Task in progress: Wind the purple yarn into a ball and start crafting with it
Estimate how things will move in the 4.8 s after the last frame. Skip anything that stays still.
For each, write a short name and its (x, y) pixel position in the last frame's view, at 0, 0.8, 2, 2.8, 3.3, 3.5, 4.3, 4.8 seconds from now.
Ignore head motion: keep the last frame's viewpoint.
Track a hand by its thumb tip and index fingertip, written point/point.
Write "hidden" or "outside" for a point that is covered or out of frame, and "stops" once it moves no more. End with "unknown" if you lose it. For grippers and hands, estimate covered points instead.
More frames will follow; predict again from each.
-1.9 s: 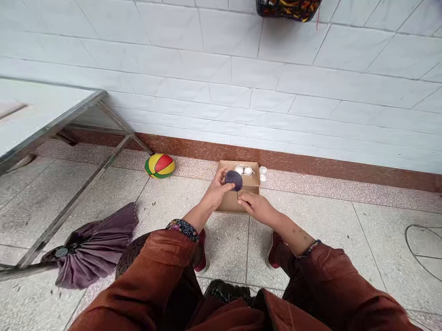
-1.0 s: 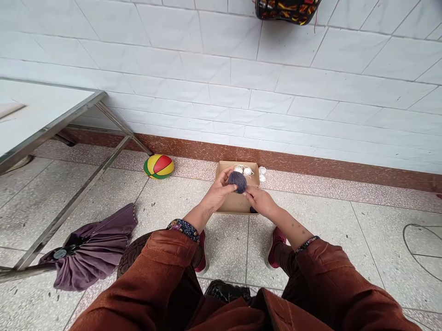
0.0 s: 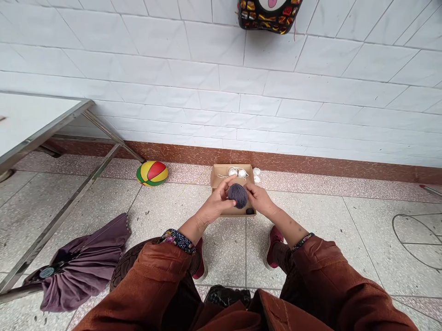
large purple yarn ball: (237, 196) (238, 216) (256, 286) (242, 252) (248, 264) (243, 256) (255, 282) (246, 275)
left hand: (238, 203)/(236, 176) (240, 224)/(237, 193) (259, 302)/(251, 241) (250, 261)/(235, 223) (245, 273)/(247, 235) (242, 263)/(244, 236) (253, 302)/(247, 242) (243, 285)/(242, 254)
right hand: (242, 190)/(241, 194) (239, 198)/(237, 202) (259, 253)/(256, 253) (250, 283)/(246, 278) (253, 243)/(252, 247) (255, 253)/(251, 255) (255, 247)/(255, 247) (257, 258)/(254, 259)

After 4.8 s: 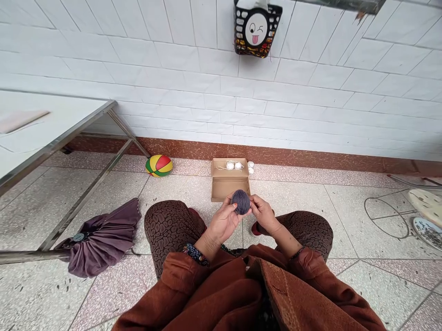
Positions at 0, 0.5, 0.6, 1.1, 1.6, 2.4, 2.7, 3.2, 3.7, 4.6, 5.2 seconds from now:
large purple yarn ball: (240, 202) (235, 204) (237, 205) (240, 207) (227, 194) (225, 175) (234, 187) (232, 186) (241, 187) (232, 186) (237, 192)
left hand: (238, 205)/(238, 193) (238, 206)/(230, 194) (241, 209)/(232, 193) (240, 213)/(236, 189) (231, 199)/(222, 182) (228, 177)/(218, 162) (238, 194)/(231, 172) (233, 189)/(227, 172) (246, 193)/(237, 172) (236, 191)/(225, 172) (238, 199)/(230, 176)
right hand: (248, 203)/(246, 205) (243, 220)/(241, 223) (243, 221)/(242, 223) (245, 201)/(244, 205) (237, 218)/(235, 219) (232, 196)/(231, 201) (237, 187)/(235, 189) (239, 196)/(238, 199) (249, 185)/(248, 190) (239, 202)/(238, 206) (239, 188)/(238, 192)

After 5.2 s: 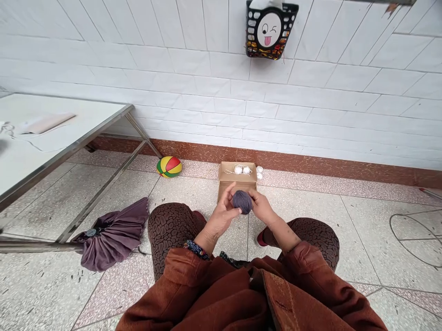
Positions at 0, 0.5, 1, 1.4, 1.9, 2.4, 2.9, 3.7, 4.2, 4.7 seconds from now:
large purple yarn ball: (241, 202) (237, 201) (247, 209) (236, 203) (247, 213) (233, 203) (249, 215) (245, 212) (236, 206) (246, 216)
left hand: (242, 211)/(235, 184) (241, 207)/(230, 187) (247, 218)/(241, 189) (240, 208)/(229, 188) (247, 221)/(243, 193) (237, 207)/(226, 190) (250, 225)/(245, 194) (249, 221)/(241, 194) (240, 210)/(237, 197) (250, 225)/(249, 202)
right hand: (245, 196)/(244, 201) (242, 212)/(241, 217) (247, 199)/(246, 204) (241, 220)/(242, 226) (246, 196)/(247, 201) (242, 225)/(242, 229) (249, 196)/(251, 201) (249, 202)/(248, 207) (244, 217)/(244, 222) (251, 204)/(251, 209)

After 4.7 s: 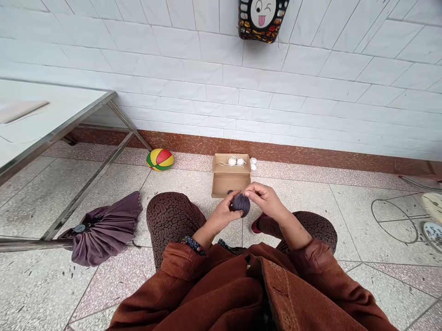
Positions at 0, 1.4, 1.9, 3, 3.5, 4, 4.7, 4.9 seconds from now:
large purple yarn ball: (240, 205) (239, 207) (242, 208) (246, 211) (239, 207) (247, 213) (231, 201) (238, 206)
left hand: (244, 213)/(244, 191) (242, 213)/(243, 195) (240, 209)/(245, 191) (243, 213)/(244, 193) (240, 207)/(238, 192) (247, 220)/(241, 191) (235, 204)/(222, 187) (242, 214)/(232, 187)
right hand: (245, 193)/(245, 197) (242, 201)/(242, 205) (246, 195)/(246, 200) (251, 193)/(249, 197) (254, 203)/(253, 206) (251, 193)/(251, 198) (239, 220)/(241, 224) (245, 200)/(244, 205)

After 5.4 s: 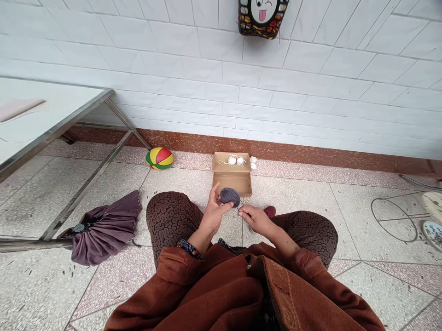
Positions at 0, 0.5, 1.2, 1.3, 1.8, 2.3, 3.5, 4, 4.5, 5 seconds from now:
large purple yarn ball: (230, 198) (242, 211) (229, 200) (233, 203) (234, 201) (232, 203) (240, 210) (222, 186) (238, 193) (220, 183)
left hand: (232, 202)/(221, 183) (243, 222)/(239, 189) (233, 207)/(220, 184) (238, 212)/(228, 185) (235, 208)/(226, 184) (236, 211)/(228, 187) (242, 219)/(240, 190) (225, 186)/(220, 175) (239, 203)/(234, 175) (224, 186)/(216, 172)
right hand: (239, 213)/(240, 218) (242, 195)/(241, 198) (240, 220)/(239, 223) (244, 208)/(242, 211) (240, 206)/(240, 211) (241, 215)/(239, 219) (240, 191)/(239, 194) (231, 217)/(231, 220) (241, 177)/(240, 181) (227, 210)/(226, 213)

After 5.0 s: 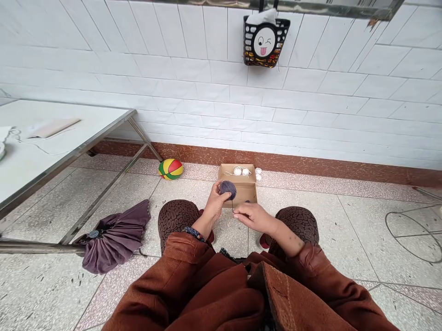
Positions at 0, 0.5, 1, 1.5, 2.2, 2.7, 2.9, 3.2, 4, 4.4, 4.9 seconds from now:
large purple yarn ball: (227, 190) (235, 184) (233, 166) (232, 167) (241, 180) (233, 170) (231, 169) (231, 170) (238, 170) (230, 168) (242, 175)
left hand: (231, 193)/(224, 180) (236, 191)/(234, 170) (236, 172)/(231, 155) (233, 171)/(232, 157) (240, 185)/(245, 167) (233, 173)/(236, 162) (234, 168)/(233, 162) (235, 168)/(231, 162) (236, 172)/(239, 162) (234, 170)/(229, 163) (242, 179)/(241, 164)
right hand: (234, 216)/(233, 219) (239, 175)/(241, 180) (234, 171)/(235, 176) (238, 175)/(237, 176) (243, 162)/(243, 167) (242, 175)/(241, 178) (240, 179)/(240, 182) (236, 180)/(238, 185) (244, 171)/(243, 174) (239, 180)/(239, 184) (245, 165)/(246, 170)

